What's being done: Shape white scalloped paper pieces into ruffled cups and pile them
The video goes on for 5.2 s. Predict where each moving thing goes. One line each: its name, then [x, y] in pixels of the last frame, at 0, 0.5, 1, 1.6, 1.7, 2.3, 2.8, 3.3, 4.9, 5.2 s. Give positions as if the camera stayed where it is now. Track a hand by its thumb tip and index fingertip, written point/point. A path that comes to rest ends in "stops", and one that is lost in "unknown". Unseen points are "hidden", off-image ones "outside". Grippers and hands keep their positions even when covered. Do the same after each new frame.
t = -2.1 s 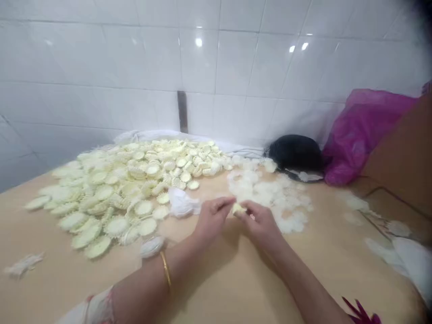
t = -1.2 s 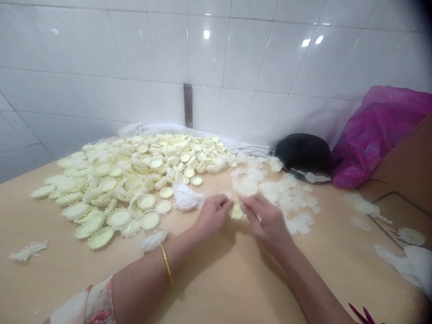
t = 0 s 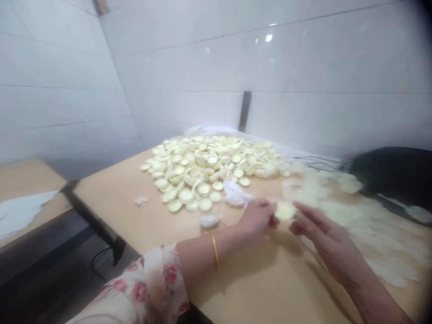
pale yellow ruffled paper cup: [285, 212] [285, 217] [290, 213] [286, 213] [287, 214] [294, 210] [286, 208] [299, 209] [308, 229] hidden
left hand: [279, 206]/[277, 214] [267, 223]/[253, 231] [212, 218]/[208, 222] [216, 214]/[211, 218] [220, 216]/[215, 214] [290, 227]/[301, 232] [284, 206]/[279, 212] [298, 208]/[298, 213] [288, 210]/[285, 219] [287, 211]/[284, 222]
right hand: [294, 216]/[289, 205] [292, 222]/[290, 209] [298, 217]/[298, 209] [295, 218]/[295, 210] [296, 218]/[296, 210] [299, 215]/[297, 208] [305, 210]/[296, 195] [296, 208]/[284, 194] [311, 205]/[297, 219] [304, 211]/[295, 221]

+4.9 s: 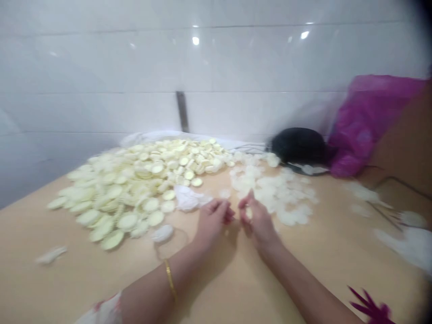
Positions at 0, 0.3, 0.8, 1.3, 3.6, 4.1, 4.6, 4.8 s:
pale yellow ruffled paper cup: [248, 213] hidden hidden hidden hidden hidden [220, 245] [220, 245]
left hand: [232, 202]/[232, 211] [232, 203]/[233, 214] [250, 226]/[252, 223] [245, 229]/[250, 238] unknown

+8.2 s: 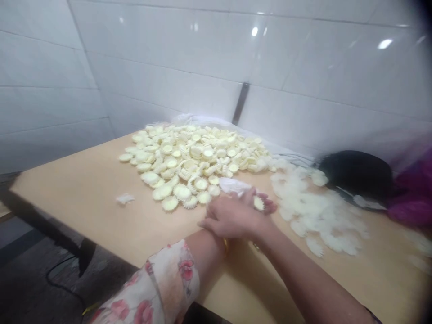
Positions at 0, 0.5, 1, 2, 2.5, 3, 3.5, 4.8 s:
pale yellow ruffled paper cup: hidden hidden [257, 197] [276, 196] [276, 202] [274, 205] hidden hidden
right hand: [196, 220]/[219, 224] [206, 216]/[221, 224] [263, 191]/[254, 199] [282, 205]/[282, 204] [285, 202]/[281, 197] [285, 204]/[281, 210] [278, 204]/[268, 187] [252, 218]/[260, 236]

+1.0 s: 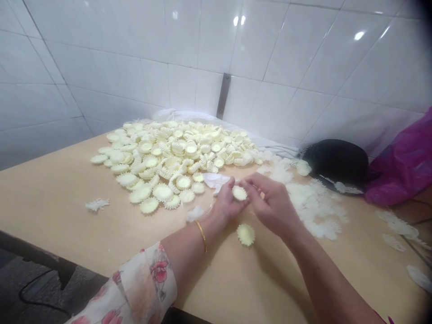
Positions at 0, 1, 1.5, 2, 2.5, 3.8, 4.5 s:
pale yellow ruffled paper cup: [240, 193] [259, 191] [259, 197] [258, 199] hidden hidden [229, 227]
left hand: [239, 179]/[253, 196] [260, 189]/[261, 194] [261, 195]/[259, 190] [261, 197]/[257, 196] [263, 203]/[260, 198] [189, 207]/[194, 203] [185, 185]/[186, 182]
right hand: [241, 187]/[234, 196] [264, 199]/[264, 198] [267, 196]/[263, 191] [267, 198]/[264, 204] [259, 198]/[250, 182] [234, 215]/[243, 232] [243, 210]/[235, 215]

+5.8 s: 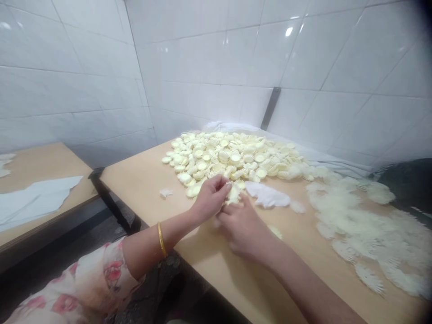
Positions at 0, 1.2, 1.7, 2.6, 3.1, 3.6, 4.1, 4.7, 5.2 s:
cream scalloped paper piece: [233, 193] [240, 187] [258, 178] [328, 220] [319, 223] [307, 210] [297, 200] [297, 202] [300, 204]
left hand: [233, 186]/[229, 191] [240, 182]/[235, 185] [261, 182]/[253, 184] [321, 218]/[320, 226] [324, 221]/[317, 221] unknown
right hand: [226, 229]/[219, 228] [227, 230]/[233, 229] [271, 202]/[252, 190] [332, 222]/[334, 229] [332, 221]/[329, 222] [235, 221]/[237, 232] [229, 220]/[236, 229] [231, 217]/[241, 219] [296, 205]/[279, 199]

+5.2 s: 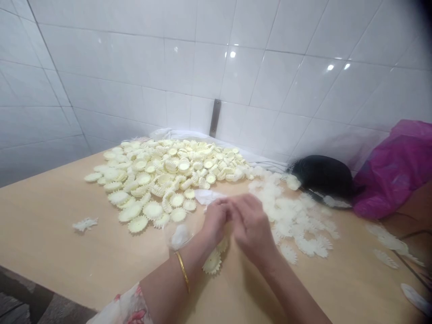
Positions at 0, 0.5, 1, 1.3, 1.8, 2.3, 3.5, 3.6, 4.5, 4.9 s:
cream scalloped paper piece: [239, 208] [241, 210] [252, 219] [249, 210] [247, 212] [252, 214] [254, 214] [255, 215] [258, 224] [251, 225]
right hand: [230, 213]/[217, 210] [250, 216]/[241, 201] [257, 215]/[257, 222] [256, 211]/[252, 211] [255, 217]/[251, 219] [261, 218]/[255, 221] [261, 218]/[260, 223] [258, 219]/[260, 223] [260, 221]/[256, 219] [255, 222]/[254, 229]

